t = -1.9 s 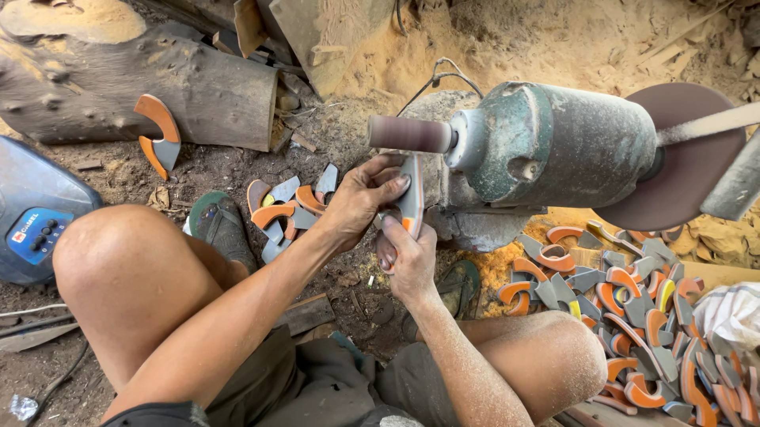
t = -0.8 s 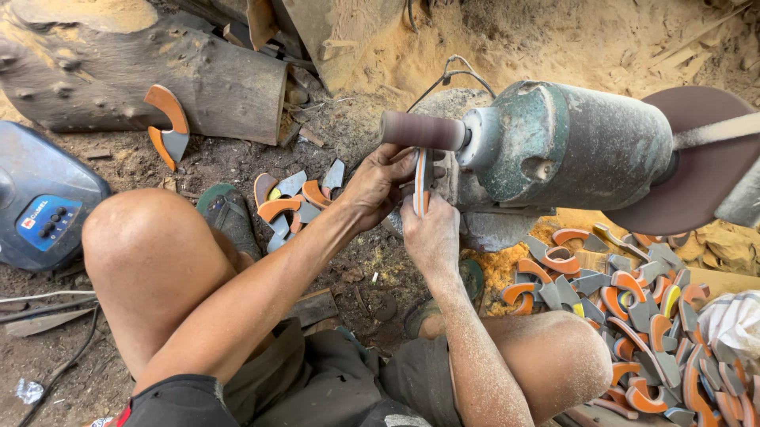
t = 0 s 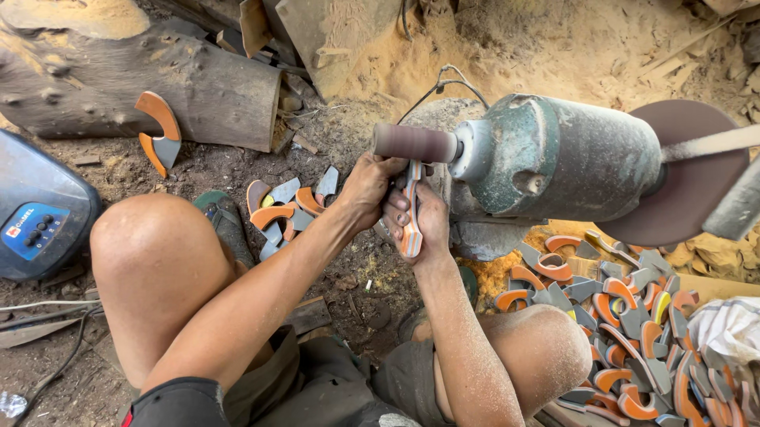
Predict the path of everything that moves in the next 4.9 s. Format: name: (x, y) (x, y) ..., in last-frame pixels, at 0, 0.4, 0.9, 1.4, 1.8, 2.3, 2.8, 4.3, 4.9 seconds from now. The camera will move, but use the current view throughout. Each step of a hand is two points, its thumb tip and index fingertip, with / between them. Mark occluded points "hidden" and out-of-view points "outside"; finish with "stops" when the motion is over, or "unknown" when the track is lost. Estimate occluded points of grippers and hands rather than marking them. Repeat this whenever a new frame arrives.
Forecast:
curved orange and grey layered piece: (412, 208) (416, 172) (410, 185) (412, 211) (408, 223) (420, 193) (424, 182) (414, 175) (398, 234)
curved orange and grey layered piece: (283, 212) (283, 212) (283, 212) (283, 212) (283, 212) (283, 212) (283, 212) (283, 212) (298, 201)
left hand: (404, 156)/(415, 162) (407, 126)/(414, 111) (406, 142)/(416, 135) (413, 159)/(425, 157) (403, 182)/(423, 169) (414, 147)/(425, 149) (419, 134)/(433, 136) (398, 123)/(410, 117) (376, 187)/(390, 177)
right hand: (418, 178)/(406, 183) (426, 149)/(404, 154) (415, 164)/(403, 167) (417, 192)/(405, 197) (429, 198)/(405, 212) (434, 163)/(420, 169) (435, 164)/(424, 165) (425, 158)/(403, 159) (408, 223)/(388, 226)

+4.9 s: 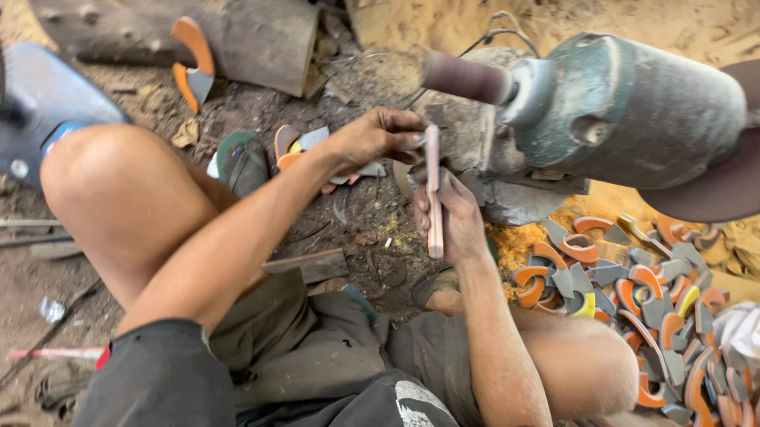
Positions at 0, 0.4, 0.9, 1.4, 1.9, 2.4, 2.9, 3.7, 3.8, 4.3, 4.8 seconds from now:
curved orange and grey layered piece: (433, 192) (533, 287) hidden hidden hidden hidden hidden hidden hidden hidden hidden
curved orange and grey layered piece: (332, 153) (340, 151) (334, 171) (433, 173) (459, 156) (460, 144) (464, 132) (477, 74) (476, 73) (460, 132) (463, 151)
left hand: (416, 142)/(431, 135) (330, 158)/(330, 147) (323, 166)/(332, 157) (412, 158)/(428, 122) (457, 128)/(469, 121) (459, 121)/(467, 118) (459, 102)/(467, 102) (466, 45)/(465, 45) (467, 44)/(469, 46) (456, 102)/(465, 98) (464, 125)/(478, 109)
right hand: (446, 180)/(423, 183) (534, 294)/(536, 280) (529, 287)/(540, 262) (413, 207)/(412, 201) (419, 174)/(420, 178) (424, 165)/(424, 165) (438, 172)/(436, 170) (449, 122)/(450, 125) (448, 128)/(447, 135) (434, 165)/(435, 164) (424, 176)/(421, 179)

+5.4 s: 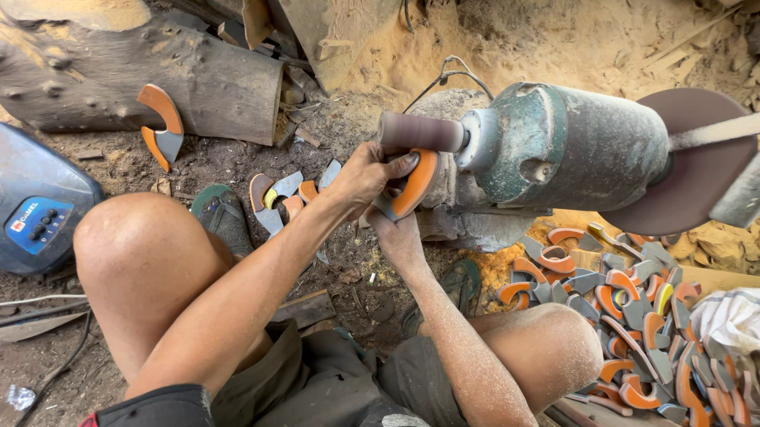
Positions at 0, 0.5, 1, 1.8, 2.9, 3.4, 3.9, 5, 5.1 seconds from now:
curved orange and grey layered piece: (410, 193) (415, 158) (420, 138) (411, 200) (415, 133) (413, 157) (417, 191) (431, 190) (428, 185)
left hand: (415, 160)/(421, 160) (409, 118)/(413, 119) (408, 92)/(416, 96) (416, 162)/(422, 162) (401, 89)/(407, 97) (403, 116)/(410, 119) (406, 162)/(416, 147) (415, 143)/(428, 136) (415, 138)/(429, 128)
right hand: (373, 213)/(374, 214) (389, 185)/(386, 179) (396, 171)/(388, 181) (357, 209)/(360, 190) (384, 159)/(382, 158) (379, 177)/(376, 174) (393, 225)/(397, 207) (450, 192)/(436, 203) (447, 185)/(433, 201)

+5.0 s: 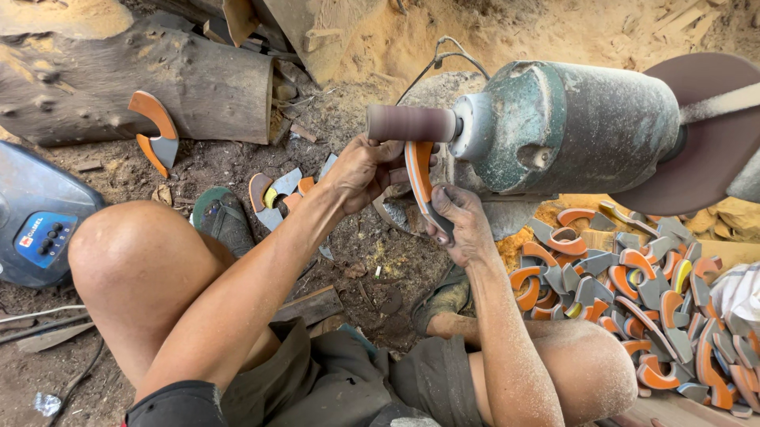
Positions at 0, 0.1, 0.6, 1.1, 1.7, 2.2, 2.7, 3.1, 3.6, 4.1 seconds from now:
curved orange and grey layered piece: (422, 190) (418, 184) (416, 141) (416, 149) (421, 197) (418, 203) (416, 148) (413, 152) (414, 204) (408, 193)
left hand: (402, 142)/(416, 134) (402, 137)/(416, 126) (402, 79)/(412, 78) (400, 90)/(409, 88) (403, 154)/(417, 139) (403, 169)/(416, 147) (402, 93)/(401, 96) (396, 104)/(404, 102) (401, 174)/(401, 147) (402, 154)/(414, 141)
right hand: (441, 191)/(429, 202) (437, 184)/(424, 201) (428, 149)/(415, 153) (430, 158)/(416, 162) (443, 205)/(431, 216) (435, 212)/(416, 223) (417, 162)/(406, 170) (421, 165)/(405, 178) (444, 214)/(409, 199) (423, 175)/(402, 178)

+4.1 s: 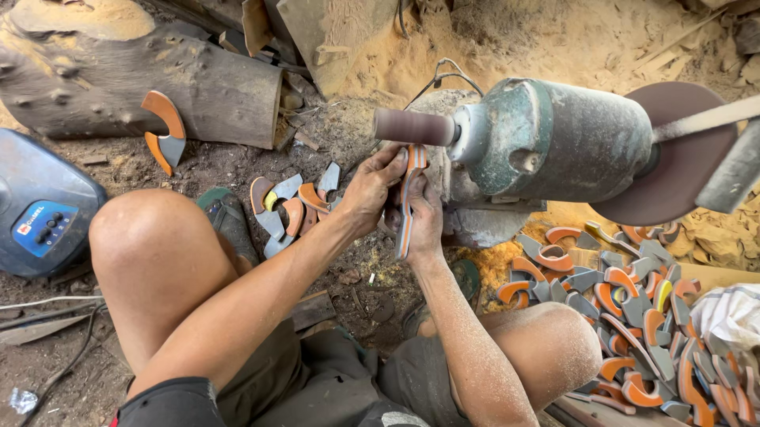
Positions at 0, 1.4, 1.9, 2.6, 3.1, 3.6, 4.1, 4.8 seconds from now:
curved orange and grey layered piece: (408, 196) (390, 173) (426, 121) (433, 115) (428, 120) (417, 137) (412, 156) (415, 138)
left hand: (404, 158)/(415, 147) (387, 137)/(395, 124) (408, 118)/(415, 126) (415, 108)/(420, 109) (410, 128)/(415, 128) (404, 144)/(402, 138) (404, 154)/(410, 148) (410, 135)/(408, 133)
right hand: (423, 178)/(403, 181) (374, 202)/(381, 204) (396, 164)/(399, 171) (401, 152)/(401, 160) (402, 175)/(404, 176) (402, 171)/(419, 168) (404, 183)/(416, 188) (399, 174)/(414, 180)

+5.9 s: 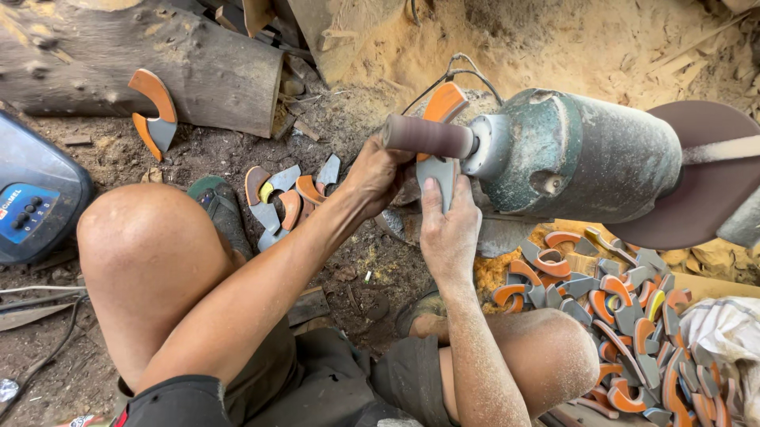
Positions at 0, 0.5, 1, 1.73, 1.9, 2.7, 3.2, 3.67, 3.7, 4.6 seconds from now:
curved orange and grey layered piece: (432, 152) (424, 194) (437, 154) (426, 178) (423, 186) (412, 176) (426, 139) (423, 180) (422, 181) (425, 147)
left hand: (421, 144)/(427, 136) (409, 177)/(422, 165) (424, 141)/(430, 138) (408, 156)/(420, 149) (405, 165)/(415, 159) (400, 107)/(421, 116) (418, 66)/(435, 68) (423, 100)/(440, 123) (423, 102)/(443, 128) (403, 74)/(425, 78)
right hand: (432, 179)/(437, 170) (443, 218)/(436, 219) (441, 186)/(433, 184) (441, 202)/(436, 208) (441, 208)/(436, 216) (437, 200)/(410, 190) (437, 170)/(421, 163) (433, 201)/(412, 196) (432, 204)/(412, 200) (441, 171)/(426, 165)

